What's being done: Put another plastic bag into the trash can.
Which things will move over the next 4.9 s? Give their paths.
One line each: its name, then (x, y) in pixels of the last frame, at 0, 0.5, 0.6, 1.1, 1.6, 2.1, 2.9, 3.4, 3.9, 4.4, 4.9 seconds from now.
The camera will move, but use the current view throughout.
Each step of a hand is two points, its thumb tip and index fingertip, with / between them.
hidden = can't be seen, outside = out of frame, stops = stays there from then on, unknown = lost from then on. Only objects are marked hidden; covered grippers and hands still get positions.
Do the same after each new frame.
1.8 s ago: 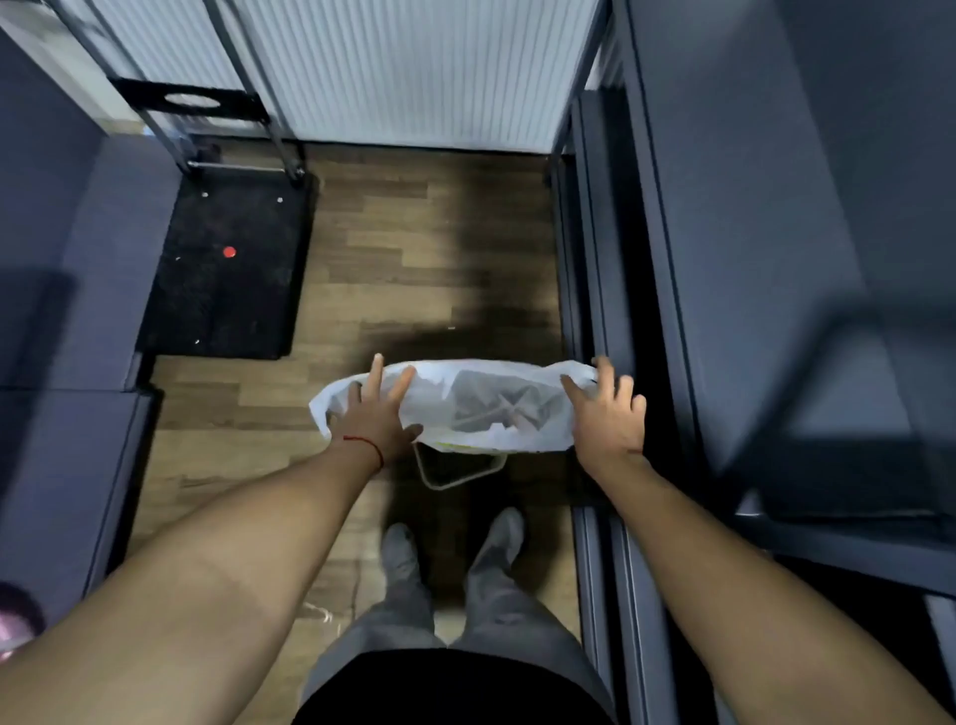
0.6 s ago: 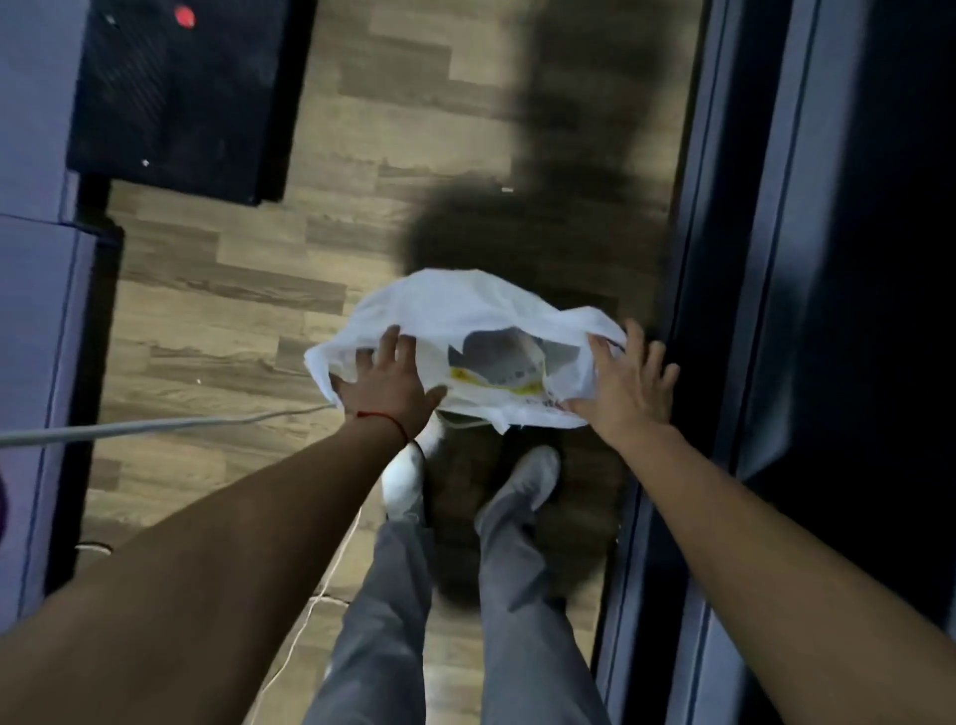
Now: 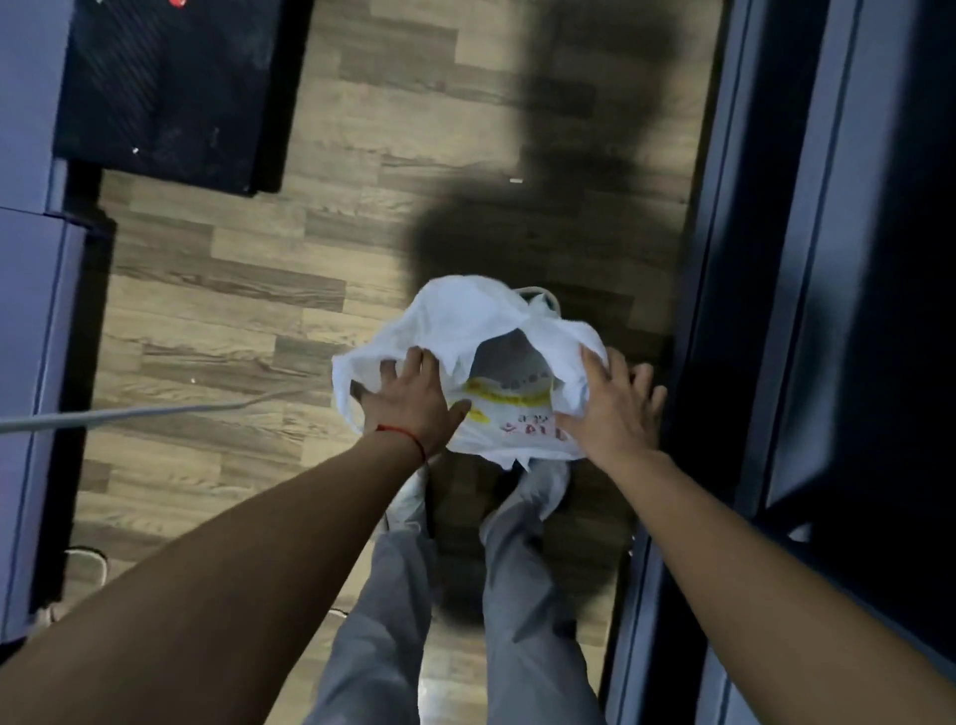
white plastic bag with red and yellow print: (485, 374) (480, 350) (480, 348) (485, 350) (490, 338) (479, 346) (488, 345) (498, 340) (501, 338) (492, 351) (495, 365)
left hand: (468, 399)/(429, 348) (471, 392)/(459, 322) (472, 391)/(464, 322) (460, 374)/(430, 339) (460, 311)/(441, 291) (443, 363)/(438, 317) (472, 348)/(464, 296) (492, 335)/(482, 276) (480, 318)/(459, 267) (457, 379)/(437, 325) (452, 417)/(445, 339)
right hand: (552, 411)/(583, 344) (519, 388)/(526, 321) (517, 380)/(527, 321) (548, 344)/(572, 328) (559, 301)/(568, 316) (558, 342)/(564, 330) (526, 367)/(516, 322) (518, 353)/(538, 299) (538, 332)/(559, 289) (529, 407)/(560, 335) (534, 435)/(553, 356)

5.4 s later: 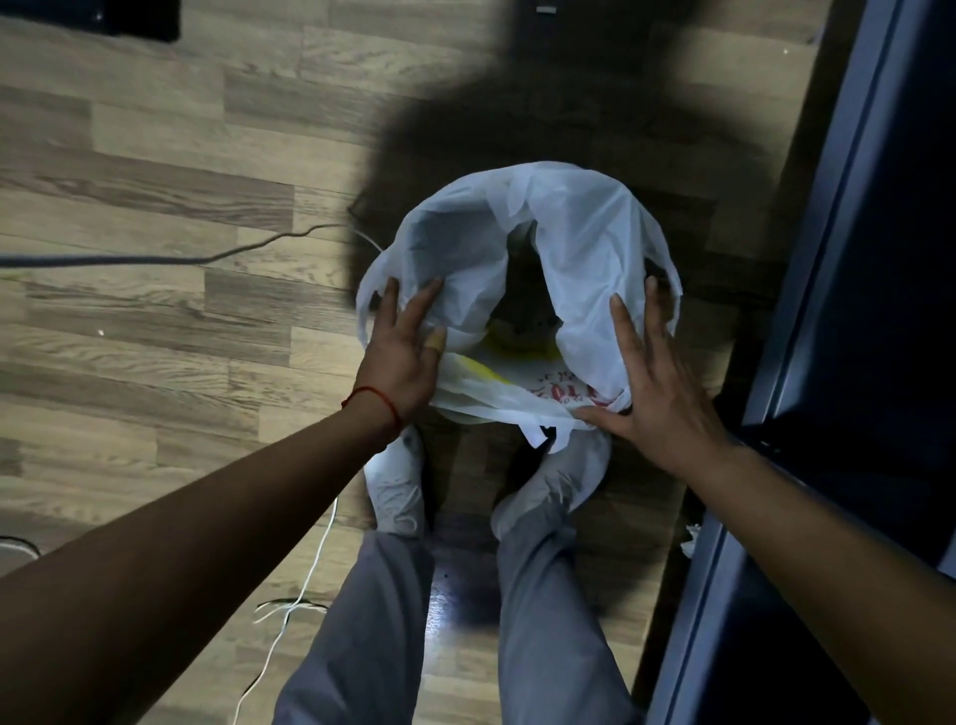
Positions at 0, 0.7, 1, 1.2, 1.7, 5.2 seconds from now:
white plastic bag with red and yellow print: (523, 299) (526, 297) (522, 296) (525, 300) (523, 297) (540, 307)
left hand: (441, 330)/(436, 273) (457, 403)/(445, 260) (472, 416)/(439, 276) (472, 419)/(430, 285) (439, 423)/(428, 301) (459, 249)/(449, 179)
right hand: (571, 406)/(620, 295) (563, 414)/(611, 289) (566, 396)/(627, 295) (565, 384)/(655, 308) (566, 386)/(654, 298) (486, 326)/(489, 305)

